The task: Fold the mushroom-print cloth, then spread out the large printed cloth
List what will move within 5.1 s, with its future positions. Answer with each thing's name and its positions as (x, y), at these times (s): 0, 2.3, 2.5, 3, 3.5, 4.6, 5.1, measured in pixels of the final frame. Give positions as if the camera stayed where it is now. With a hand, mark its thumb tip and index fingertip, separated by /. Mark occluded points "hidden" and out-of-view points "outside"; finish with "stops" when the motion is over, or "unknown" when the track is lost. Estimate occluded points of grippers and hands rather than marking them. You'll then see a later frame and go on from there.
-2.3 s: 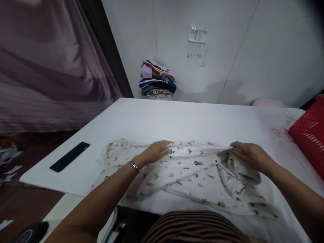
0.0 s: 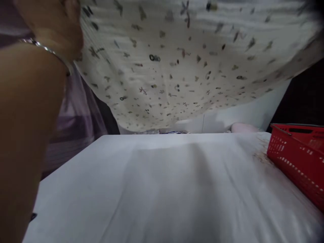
large white printed cloth: hidden (192, 190) (188, 187) (179, 190) (171, 191) (166, 192) (166, 192)

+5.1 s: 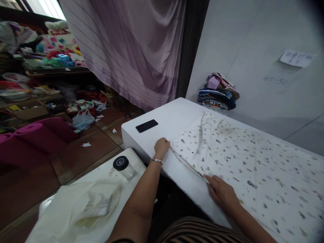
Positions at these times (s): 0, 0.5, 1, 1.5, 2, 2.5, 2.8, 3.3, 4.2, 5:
large white printed cloth: (256, 159) (258, 158) (256, 155) (245, 139) (241, 137) (237, 132) (238, 134) (237, 132) (237, 132) (234, 129)
left hand: (168, 142)/(169, 144) (171, 142)/(170, 142) (162, 144)/(162, 141) (162, 144)/(162, 142) (161, 144)/(162, 143) (161, 144)/(162, 143) (161, 144)/(161, 143) (161, 143)/(161, 142) (161, 143)/(161, 142) (157, 142)/(156, 140)
right hand: (211, 185)/(204, 177) (202, 181)/(195, 174) (194, 168)/(191, 173) (193, 123)/(193, 124) (191, 125)/(193, 125) unknown

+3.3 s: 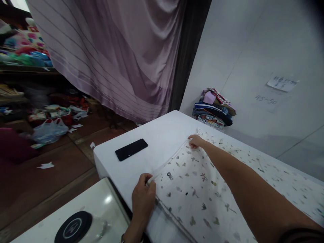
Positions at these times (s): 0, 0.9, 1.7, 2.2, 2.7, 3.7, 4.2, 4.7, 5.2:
large white printed cloth: (256, 166) (257, 168) (254, 164) (254, 164) (250, 166) (245, 161) (240, 161) (239, 161) (245, 168)
left hand: (151, 182)/(152, 179) (151, 182)/(151, 179) (146, 180)/(145, 176) (146, 180)/(145, 176) (145, 180)/(144, 177) stops
right hand: (189, 144)/(187, 140) (187, 145)/(184, 145) (181, 147)/(177, 145) (177, 153)/(173, 152) (174, 150)/(172, 151) (189, 136)/(190, 138) (185, 134)/(187, 136) (185, 133)/(184, 135) (180, 143)/(181, 138)

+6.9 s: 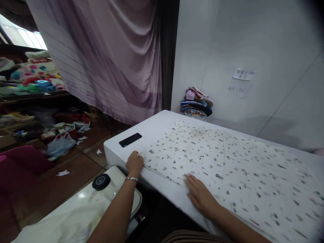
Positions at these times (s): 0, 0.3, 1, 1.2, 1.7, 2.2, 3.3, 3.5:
large white printed cloth: (225, 153) (225, 152) (225, 153) (224, 153) (225, 153) (221, 153) (236, 152) (235, 153)
left hand: (138, 156)/(138, 153) (141, 156)/(138, 153) (160, 173)/(164, 174) (157, 173)/(163, 175) (158, 173)/(162, 174) (158, 173)/(165, 172) (216, 196)/(221, 201) (224, 200)/(226, 202)
right hand: (190, 194)/(184, 181) (201, 195)/(195, 191) (193, 188)/(190, 191) (192, 189)/(190, 194) unknown

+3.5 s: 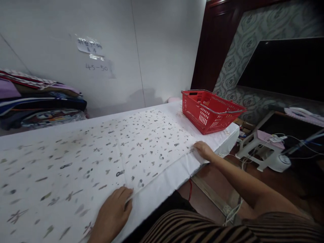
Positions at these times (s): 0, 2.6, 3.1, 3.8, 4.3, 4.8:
large white printed cloth: (116, 144) (114, 144) (116, 137) stops
left hand: (128, 198)/(132, 195) (133, 170)/(135, 173) (133, 150)/(136, 153) (131, 153)/(136, 153) stops

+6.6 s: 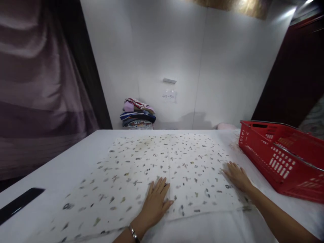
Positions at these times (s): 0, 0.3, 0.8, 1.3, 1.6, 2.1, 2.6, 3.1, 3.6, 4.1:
large white printed cloth: (169, 161) (168, 162) (167, 166) (165, 162) (163, 164) (161, 166) (159, 163) (158, 164) (156, 165) (153, 166)
left hand: (171, 202)/(170, 185) (169, 212)/(168, 191) (155, 222)/(153, 201) (111, 231)/(106, 216) outside outside outside outside/(44, 241) outside outside
right hand: (225, 172)/(223, 168) (232, 181)/(229, 175) unknown

